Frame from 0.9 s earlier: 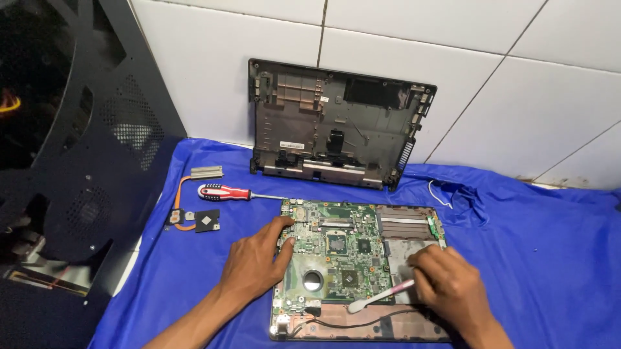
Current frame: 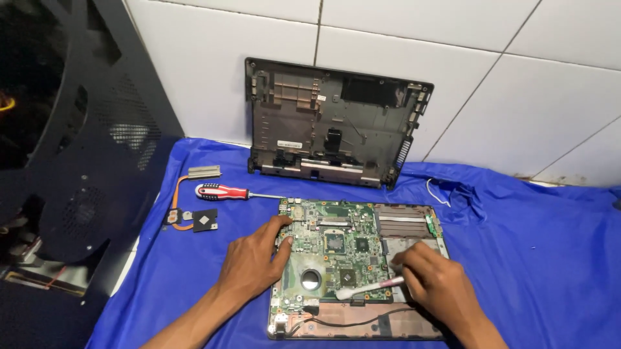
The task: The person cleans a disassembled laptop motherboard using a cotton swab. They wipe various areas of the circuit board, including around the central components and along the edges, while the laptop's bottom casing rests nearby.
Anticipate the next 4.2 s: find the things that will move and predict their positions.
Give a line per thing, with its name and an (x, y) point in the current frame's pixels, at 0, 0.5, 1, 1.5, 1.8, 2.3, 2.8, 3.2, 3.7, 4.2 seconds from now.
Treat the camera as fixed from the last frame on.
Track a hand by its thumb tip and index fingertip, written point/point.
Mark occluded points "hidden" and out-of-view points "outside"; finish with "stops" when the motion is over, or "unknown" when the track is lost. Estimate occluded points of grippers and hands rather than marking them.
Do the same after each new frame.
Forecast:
white and pink toothbrush: (376, 286) (400, 274) (400, 287) (411, 274) (407, 268) (398, 271) (405, 260) (403, 261) (394, 269) (392, 275)
right hand: (406, 263)/(398, 262) (428, 254)/(420, 250) (432, 259)/(421, 257) (443, 252)/(430, 247) (438, 248)/(427, 245) (432, 251)/(422, 250) (436, 244)/(426, 243) (438, 246)/(425, 244) (429, 252)/(418, 252) (427, 253)/(417, 252)

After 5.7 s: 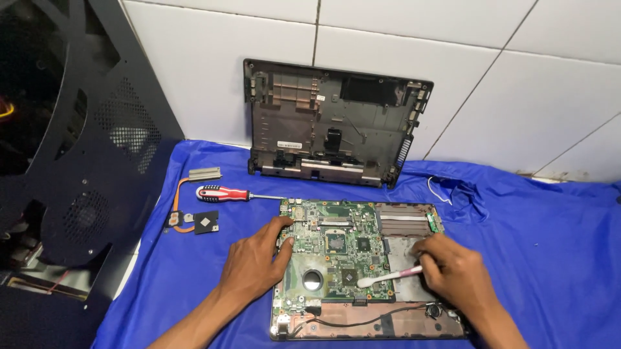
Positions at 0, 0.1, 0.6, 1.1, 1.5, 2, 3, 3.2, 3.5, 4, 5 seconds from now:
white and pink toothbrush: (394, 275) (399, 271) (398, 277) (400, 275) (395, 279) (400, 275) (392, 280) (399, 275) (401, 274) (401, 272) (395, 245)
right hand: (427, 253)/(416, 254) (432, 251)/(422, 251) (432, 255)/(420, 254) (433, 253)/(422, 253) (429, 255)/(417, 255) (434, 254)/(422, 252) (427, 256)/(414, 257) (432, 255)/(420, 254) (433, 253)/(421, 252) (437, 252)/(426, 250) (411, 252)/(420, 249)

